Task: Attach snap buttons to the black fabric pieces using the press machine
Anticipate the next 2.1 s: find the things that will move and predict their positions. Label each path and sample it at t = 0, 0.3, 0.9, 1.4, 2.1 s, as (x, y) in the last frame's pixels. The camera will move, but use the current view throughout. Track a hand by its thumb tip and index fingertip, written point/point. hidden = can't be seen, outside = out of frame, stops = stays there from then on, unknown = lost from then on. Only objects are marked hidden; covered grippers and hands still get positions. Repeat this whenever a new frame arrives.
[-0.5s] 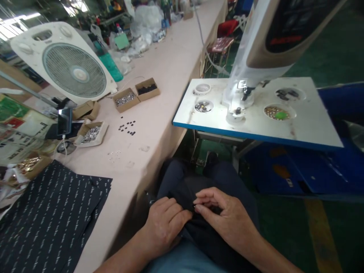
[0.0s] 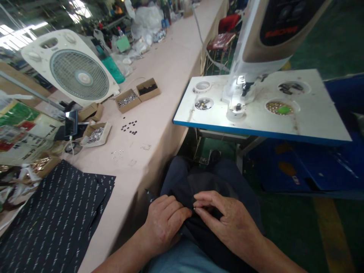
black printed fabric piece: (196, 216) (195, 215) (191, 212) (186, 214) (183, 214)
left hand: (184, 221)/(191, 214) (182, 218)/(190, 213) (181, 213)/(187, 210) (193, 220)/(185, 214) (191, 219)/(187, 214)
right hand: (199, 208)/(193, 200) (196, 206)/(190, 204) (203, 220)/(187, 199) (197, 211)/(184, 194) (195, 210)/(183, 194)

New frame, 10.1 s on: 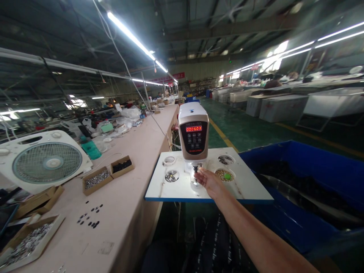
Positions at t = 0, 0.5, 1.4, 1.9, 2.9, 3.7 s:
black printed fabric piece: hidden hidden (200, 218) (198, 210) stops
right hand: (200, 169)/(200, 170) (205, 187)/(204, 180) (201, 185)/(202, 190) (199, 175)/(199, 178) stops

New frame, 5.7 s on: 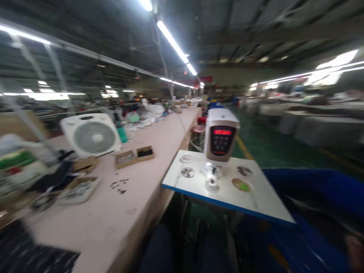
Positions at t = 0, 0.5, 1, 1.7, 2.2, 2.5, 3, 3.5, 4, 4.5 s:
black printed fabric piece: (28, 254) outside outside outside outside outside outside outside outside outside

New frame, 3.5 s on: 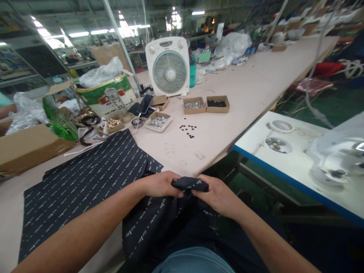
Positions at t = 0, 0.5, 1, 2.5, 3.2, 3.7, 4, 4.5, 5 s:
black printed fabric piece: (171, 216) (173, 212) (180, 210) (203, 199) (225, 262) (229, 271) (226, 268) (211, 262) (203, 254)
small black snap button: hidden hidden hidden (204, 147) (224, 249) (224, 256) (220, 255) hidden hidden
left hand: (183, 199)/(187, 196) (188, 195)/(190, 195) (196, 196)/(199, 192) (201, 210)/(200, 207) (216, 255)/(218, 256) (220, 266)/(220, 262) (217, 259)/(217, 260) (202, 245)/(208, 251) (212, 263)/(202, 252)
right hand: (195, 191)/(196, 193) (197, 184)/(195, 185) (201, 182)/(202, 186) (207, 151)/(206, 153) (229, 254)/(228, 240) (229, 258)/(225, 243) (227, 259)/(217, 251) outside/(213, 237) (222, 258)/(209, 231)

